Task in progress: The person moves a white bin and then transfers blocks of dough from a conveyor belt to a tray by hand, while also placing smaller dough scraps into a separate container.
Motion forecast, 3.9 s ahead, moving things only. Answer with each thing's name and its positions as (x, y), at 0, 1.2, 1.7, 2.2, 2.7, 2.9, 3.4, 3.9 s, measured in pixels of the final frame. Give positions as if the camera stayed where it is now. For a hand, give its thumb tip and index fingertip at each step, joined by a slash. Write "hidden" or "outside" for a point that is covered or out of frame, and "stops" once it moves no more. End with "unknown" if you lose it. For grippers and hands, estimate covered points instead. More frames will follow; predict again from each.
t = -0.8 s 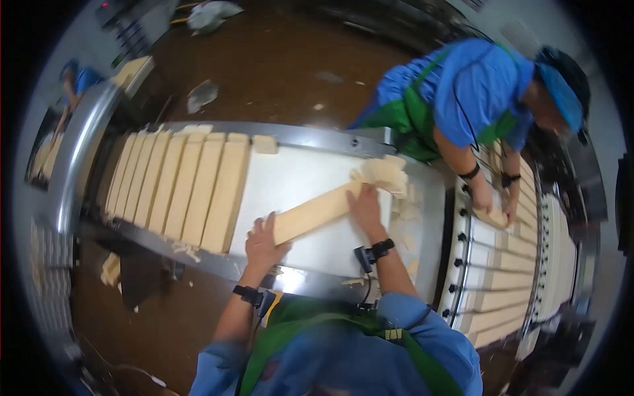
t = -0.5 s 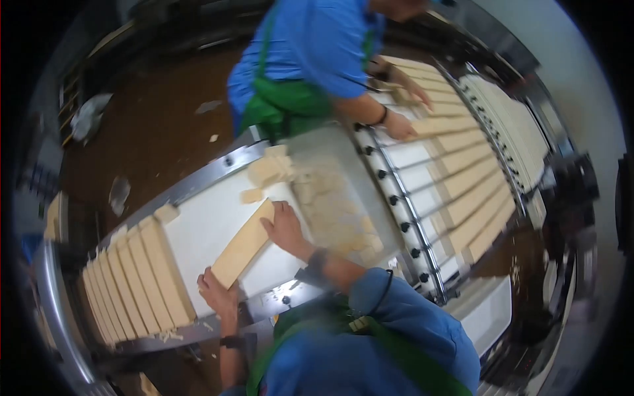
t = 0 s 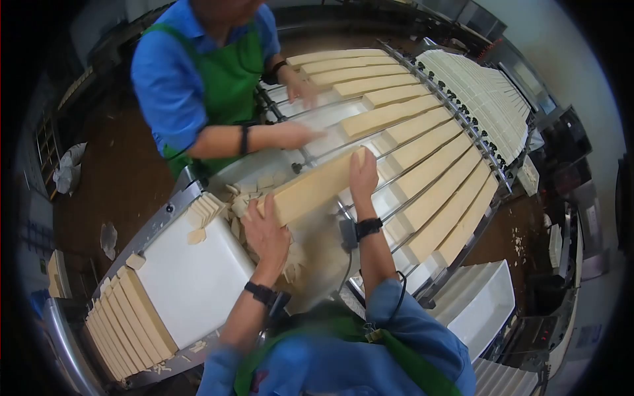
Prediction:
long pale dough block: (317, 185) (367, 146) (366, 148) (375, 147) (368, 150) (365, 151) (359, 154) (359, 154)
left hand: (277, 228)/(268, 195) (318, 163)/(311, 147) (280, 234)/(271, 217) (249, 303)/(246, 291) (171, 347)/(159, 356) (167, 344)/(153, 351) (174, 336)/(157, 341) (175, 334)/(161, 342)
right hand: (353, 155)/(364, 147) (322, 165)/(331, 145) (321, 171)/(317, 162) (319, 171)/(316, 148) (171, 271)/(160, 264) (141, 293)/(132, 287) (199, 269)/(190, 261) (211, 252)/(209, 250)

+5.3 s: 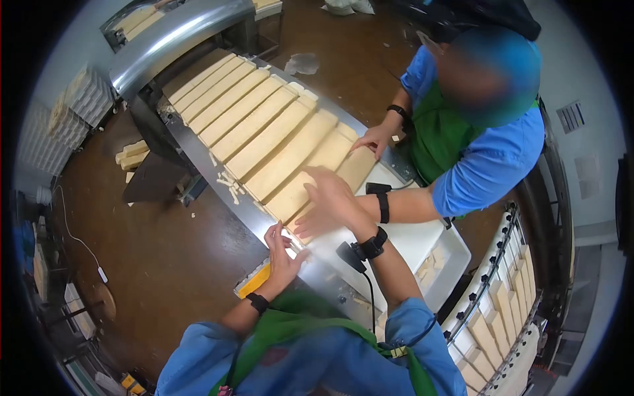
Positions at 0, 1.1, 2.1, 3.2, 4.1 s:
long pale dough block: (310, 175) (324, 188) (457, 320) (475, 349) (470, 346)
left hand: (305, 249)/(280, 221) (304, 221)/(289, 194) (432, 312)/(454, 298) (474, 340)/(483, 323) (473, 337)/(479, 324)
right hand: (308, 183)/(306, 169) (352, 158)/(365, 155) (479, 331)/(482, 335) (480, 344)/(485, 349) (484, 349)/(481, 359)

